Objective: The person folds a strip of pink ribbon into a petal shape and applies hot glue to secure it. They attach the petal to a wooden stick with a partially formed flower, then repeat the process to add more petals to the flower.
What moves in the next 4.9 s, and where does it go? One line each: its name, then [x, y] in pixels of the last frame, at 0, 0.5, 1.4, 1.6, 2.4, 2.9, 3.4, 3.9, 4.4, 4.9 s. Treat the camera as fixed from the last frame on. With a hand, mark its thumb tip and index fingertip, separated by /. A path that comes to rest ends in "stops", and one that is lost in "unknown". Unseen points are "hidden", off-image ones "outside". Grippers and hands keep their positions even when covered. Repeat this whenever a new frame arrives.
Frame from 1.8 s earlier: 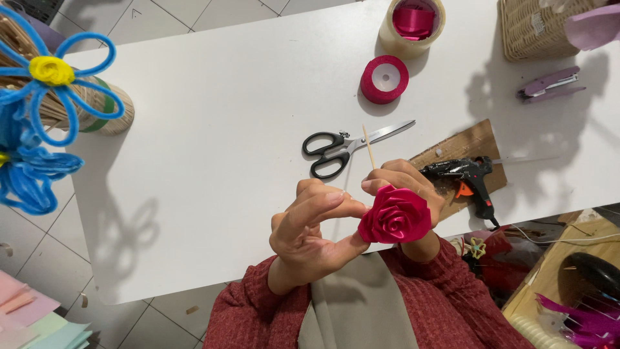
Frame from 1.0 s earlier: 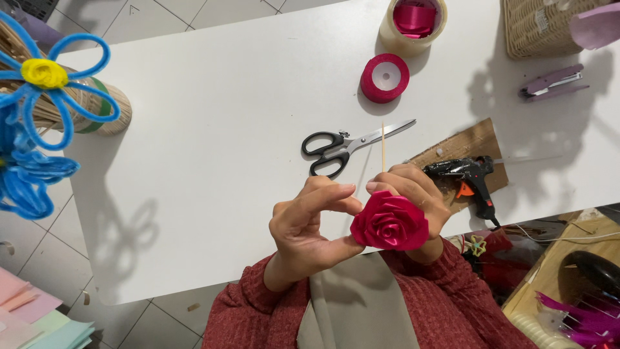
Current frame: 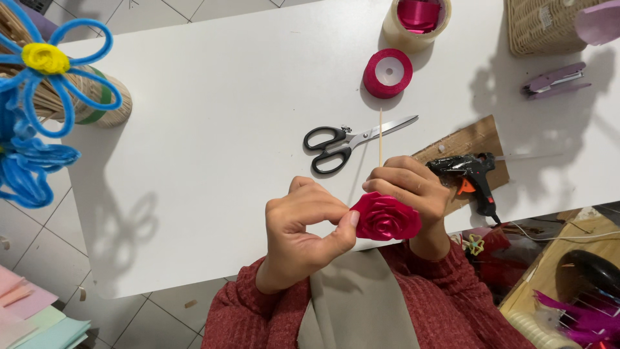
pink ribbon rose on a wooden stick: [386, 215] [386, 209] [415, 200] [461, 162] [347, 133] [345, 144] [363, 162] [368, 170] [370, 175] [421, 239]
left hand: [358, 215]/[357, 229] [375, 221]/[368, 229] [378, 227]/[368, 207] [357, 194]/[351, 193] [336, 144]/[321, 131] [355, 153]/[340, 136] [352, 171]/[348, 169] [350, 179]/[345, 187] [357, 184]/[348, 185] [347, 275]/[340, 211]
right hand: [361, 205]/[366, 190] [362, 209]/[365, 188] [380, 201]/[385, 183] [404, 173]/[396, 170] [358, 168]/[343, 175] [349, 175]/[346, 188] [366, 188]/[361, 200] [366, 190]/[363, 194] [366, 195]/[367, 194] [379, 210]/[376, 203]

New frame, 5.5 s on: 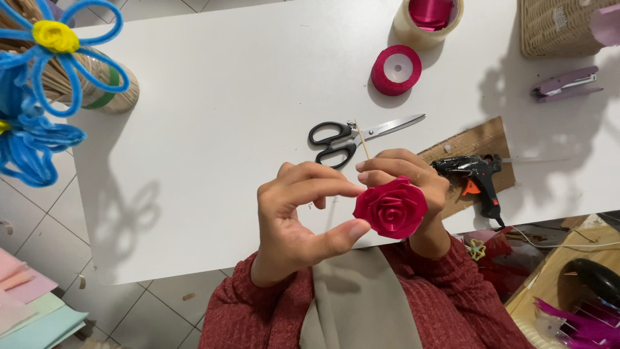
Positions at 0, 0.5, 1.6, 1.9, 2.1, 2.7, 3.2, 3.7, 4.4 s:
pink ribbon rose on a wooden stick: [390, 207] [391, 201] [408, 227] [356, 220] [319, 208] [303, 135] [292, 132] stops
short pink ribbon strip: hidden hidden hidden hidden hidden hidden hidden outside [426, 169]
left hand: [372, 224]/[358, 197] [365, 212]/[360, 195] [367, 213]/[371, 173] [353, 209]/[351, 205] [322, 197]/[321, 190] [295, 123]/[298, 120] [245, 132]/[249, 125] [239, 166]/[253, 174] [427, 168]/[427, 167]
right hand: [370, 184]/[365, 179] [367, 181]/[365, 178] [364, 212]/[363, 212] [331, 213]/[331, 183] [349, 183]/[345, 165] [509, 91]/[511, 97] [457, 11]/outside [446, 10]/[442, 8] [499, 177]/[512, 162]

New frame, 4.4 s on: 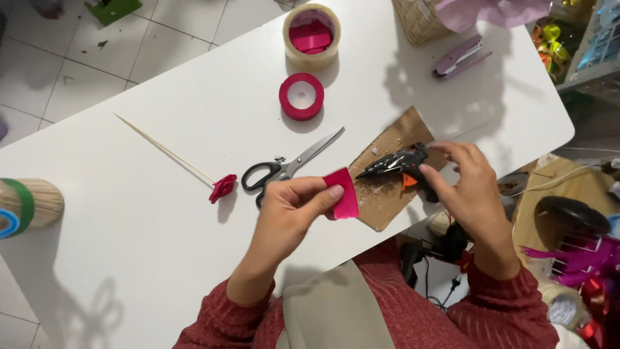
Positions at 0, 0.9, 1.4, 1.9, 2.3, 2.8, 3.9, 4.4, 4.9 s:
short pink ribbon strip: [341, 194] [371, 185] [379, 209] [384, 210] [386, 213] [388, 215] [384, 207] [367, 199] [373, 206]
black hot glue gun: [405, 166] [418, 181] [519, 209] [488, 237] [482, 229] [484, 228] [482, 251] [498, 199] [407, 163]
left hand: [341, 193]/[343, 191] [363, 184]/[363, 182] [374, 204]/[366, 213] [380, 204]/[369, 218] [382, 208]/[370, 220] [385, 210]/[373, 223] [379, 202]/[370, 217] [363, 194]/[352, 211] [370, 201]/[358, 214]
right hand: [421, 170]/[429, 152] [419, 197]/[430, 182] [502, 234]/[490, 203] [462, 254]/[467, 230] [463, 244]/[465, 228] [462, 241]/[466, 228] [474, 273]/[469, 254] [486, 223]/[469, 211] [417, 165]/[429, 165]

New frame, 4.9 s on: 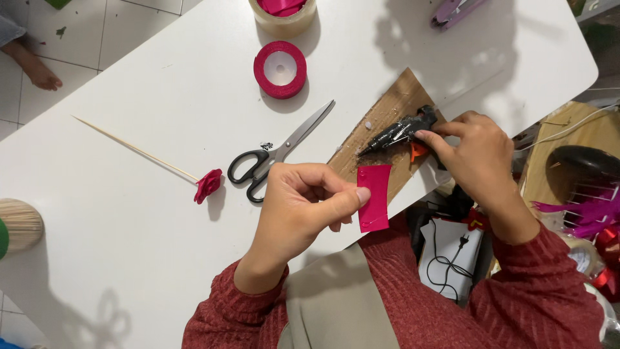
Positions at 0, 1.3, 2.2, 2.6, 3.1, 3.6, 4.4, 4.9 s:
short pink ribbon strip: [373, 198] [399, 243] [405, 226] [406, 225] [417, 216] [415, 210] [403, 178] [399, 170]
left hand: [368, 192]/[355, 209] [397, 225]/[395, 229] [401, 217]/[401, 221] [399, 210]/[399, 218] [276, 148]/[281, 140] [403, 210]/[399, 216] [392, 195]/[400, 192] [398, 194]/[397, 190]
right hand: [419, 134]/[431, 132] [417, 210]/[408, 219] [406, 204]/[416, 208] [431, 209]/[407, 191] [427, 190]/[435, 197] [435, 189]/[425, 160] [418, 199]/[431, 193] [412, 189]/[427, 189]

